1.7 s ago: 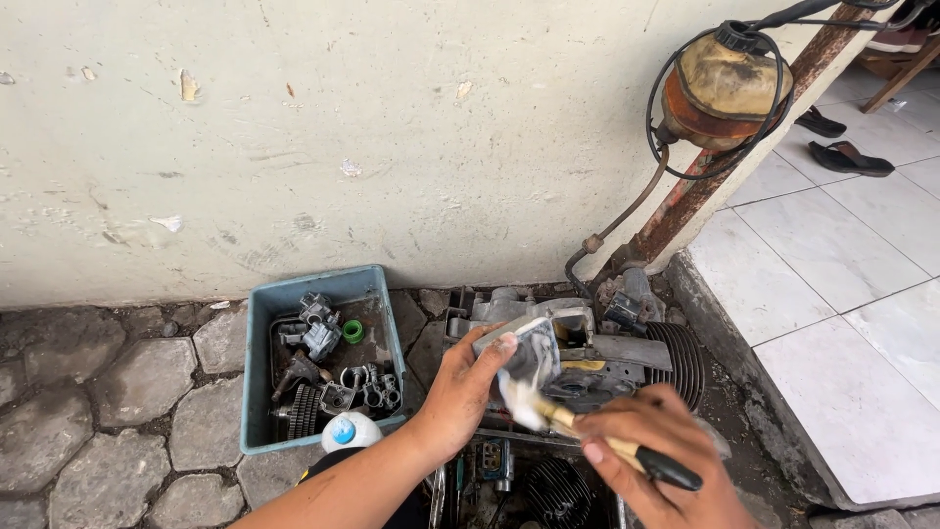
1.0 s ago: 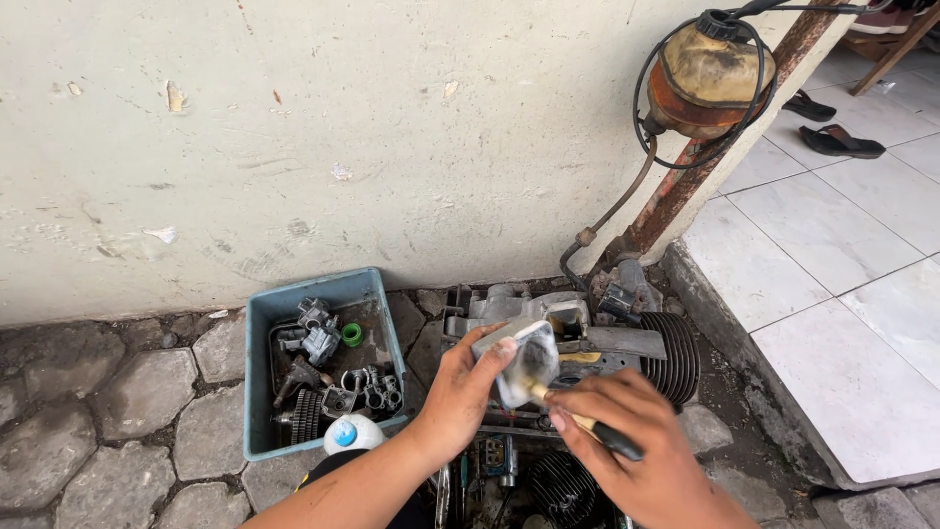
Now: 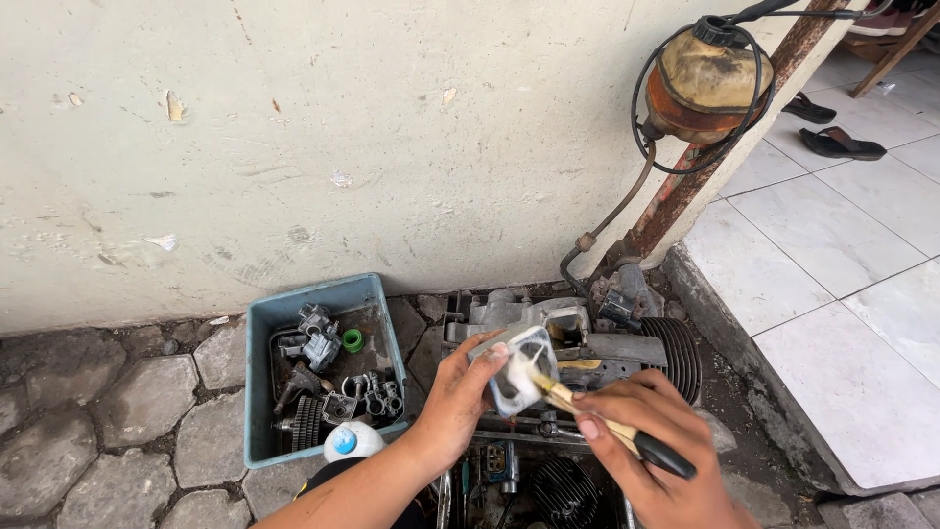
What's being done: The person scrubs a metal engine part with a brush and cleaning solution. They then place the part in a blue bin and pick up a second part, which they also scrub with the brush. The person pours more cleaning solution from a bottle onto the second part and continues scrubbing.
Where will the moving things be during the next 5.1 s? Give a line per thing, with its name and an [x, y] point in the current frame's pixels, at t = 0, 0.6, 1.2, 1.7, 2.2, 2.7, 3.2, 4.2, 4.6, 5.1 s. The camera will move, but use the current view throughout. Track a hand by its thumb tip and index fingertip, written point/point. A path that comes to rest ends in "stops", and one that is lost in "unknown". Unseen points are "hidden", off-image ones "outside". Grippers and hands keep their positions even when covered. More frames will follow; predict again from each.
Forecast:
wooden paintbrush with black tip: [598, 419] [597, 430] [583, 430] [578, 429] [588, 420] [595, 411] [580, 424] [586, 409] stops
right hand: [586, 422]/[575, 404] [587, 438]/[574, 419] [558, 435]/[556, 419] [561, 432]/[552, 409] [566, 421]/[559, 404] stops

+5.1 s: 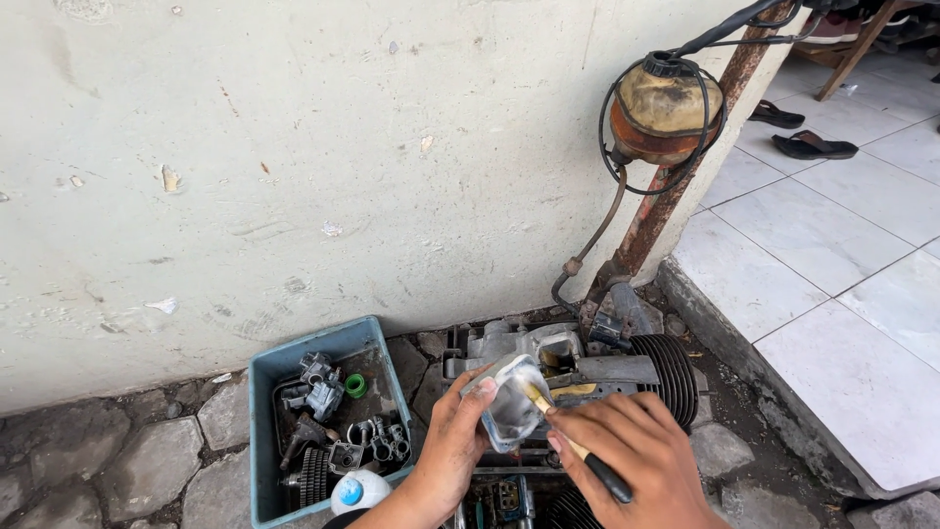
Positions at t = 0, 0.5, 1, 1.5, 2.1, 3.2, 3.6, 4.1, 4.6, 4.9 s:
wooden paintbrush with black tip: [573, 439] [570, 453] [564, 455] [573, 447] [570, 455] [612, 434] [577, 438] [574, 453] [577, 443] [574, 453]
right hand: [548, 452]/[540, 432] [547, 459]/[537, 439] [552, 457]/[540, 432] [554, 457]/[547, 430] [556, 460]/[542, 431] [596, 435]/[586, 428] [556, 450]/[552, 432] [556, 459]/[550, 433] [553, 461]/[545, 432] [556, 469]/[546, 446]

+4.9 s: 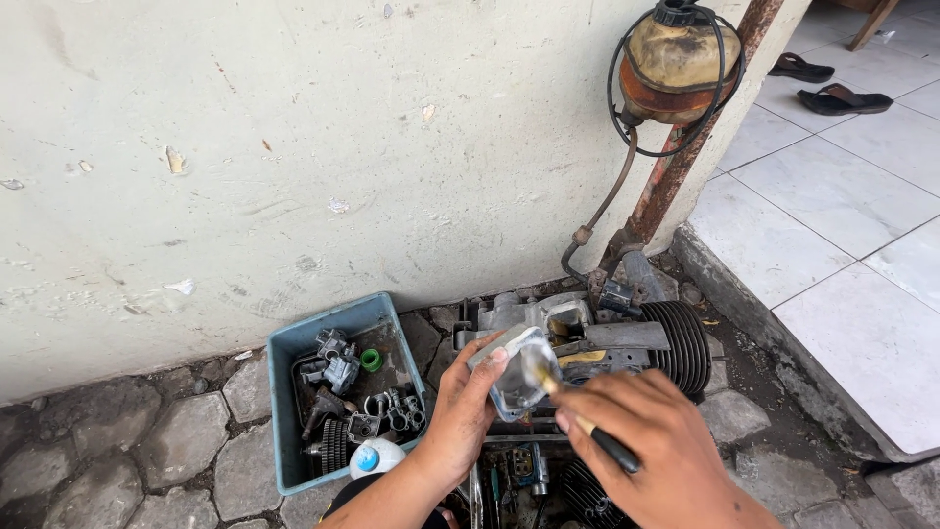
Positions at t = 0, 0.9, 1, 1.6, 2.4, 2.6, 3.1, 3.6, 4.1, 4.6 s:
right hand: [561, 432]/[550, 409] [561, 418]/[555, 394] [549, 443]/[541, 421] [555, 430]/[547, 404] [557, 439]/[544, 413] [562, 431]/[550, 404] [557, 435]/[545, 410] [555, 430]/[545, 400] [554, 429]/[550, 408] [571, 414]/[562, 398]

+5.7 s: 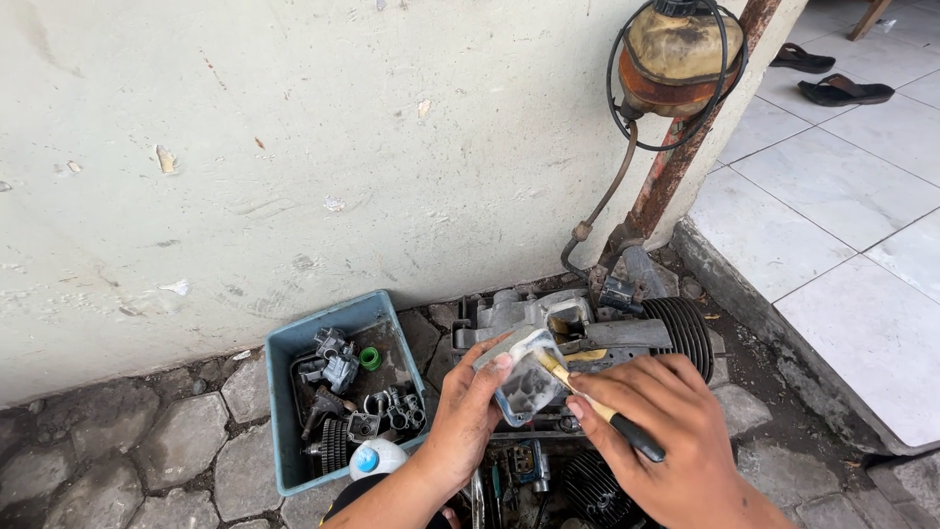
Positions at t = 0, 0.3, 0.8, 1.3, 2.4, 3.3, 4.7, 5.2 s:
square metal carburetor bowl: [526, 375] [523, 374] [524, 374] [525, 381] [536, 381] [516, 361] [482, 362] [472, 361]
wooden paintbrush with black tip: [596, 404] [592, 407] [588, 416] [666, 396] [595, 449] [590, 418] [651, 341] [596, 431]
left hand: [506, 360]/[518, 334] [505, 362]/[514, 334] [500, 361]/[514, 338] [521, 386]/[515, 346] [533, 422]/[530, 349] [477, 347]/[498, 332] [453, 329]/[498, 336] [441, 328]/[490, 338]
right hand: [568, 418]/[566, 395] [564, 424]/[562, 403] [560, 430]/[554, 409] [651, 403]/[643, 377] [586, 460]/[582, 439] [580, 438]/[573, 410] [665, 391]/[639, 345] [589, 459]/[580, 445]

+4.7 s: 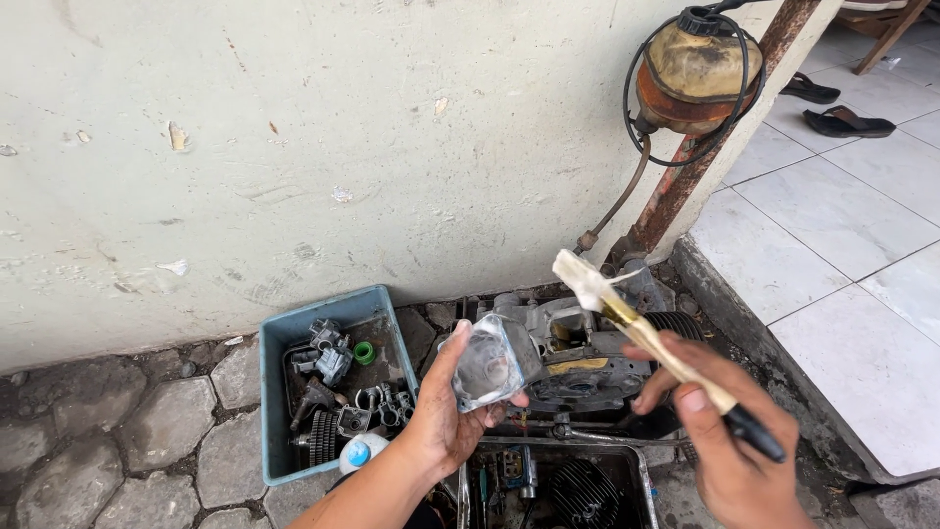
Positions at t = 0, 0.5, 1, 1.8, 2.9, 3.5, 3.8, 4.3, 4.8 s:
square metal carburetor bowl: [489, 363] [481, 361] [481, 356] [480, 358] [452, 371] [475, 348] [489, 349] [503, 363] [497, 352]
wooden paintbrush with black tip: [665, 353] [605, 438] [616, 373] [636, 354] [591, 381] [640, 353] [603, 376] [610, 374] [625, 382]
left hand: [464, 328]/[506, 338] [452, 326]/[499, 339] [434, 323]/[503, 332] [435, 323]/[495, 318] [407, 337]/[479, 342] [431, 322]/[478, 333] [450, 328]/[480, 328] [481, 336]/[496, 336] [485, 339]/[513, 348]
right hand: [677, 402]/[653, 356] [598, 465]/[589, 451] [612, 389]/[591, 354] [674, 363]/[625, 345] [620, 373]/[586, 372] [663, 375]/[632, 342] [608, 381]/[582, 360] [621, 370]/[592, 355] [625, 398]/[606, 365]

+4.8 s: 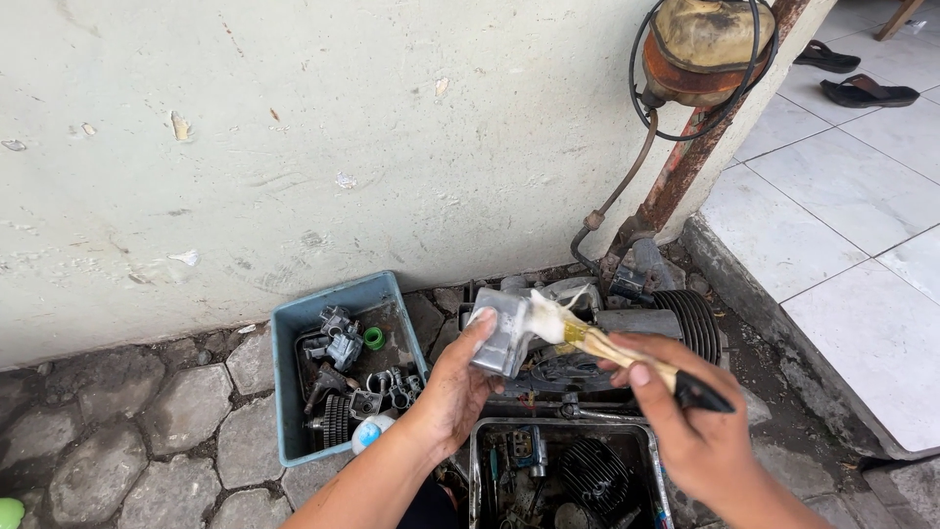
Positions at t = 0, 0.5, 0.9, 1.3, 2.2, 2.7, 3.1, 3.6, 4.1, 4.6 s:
square metal carburetor bowl: [501, 332] [491, 334] [507, 349] [505, 356] [523, 361] [529, 378] [532, 376] [521, 369] [520, 372] [531, 382]
wooden paintbrush with black tip: [629, 359] [614, 379] [618, 394] [629, 379] [668, 385] [656, 384] [673, 373] [627, 398] [627, 387] [633, 386]
left hand: [488, 320]/[517, 329] [464, 315]/[515, 331] [480, 326]/[526, 351] [515, 367]/[511, 317] [560, 417]/[517, 314] [556, 434]/[528, 337] [561, 432]/[531, 329] [531, 379]/[530, 340] [526, 406]/[533, 321] [545, 441]/[544, 347]
right hand: [629, 375]/[610, 342] [628, 403]/[602, 379] [630, 417]/[605, 394] [647, 395]/[623, 350] [656, 393]/[646, 388] [652, 381]/[640, 377] [663, 378]/[653, 364] [622, 404]/[609, 380] stops

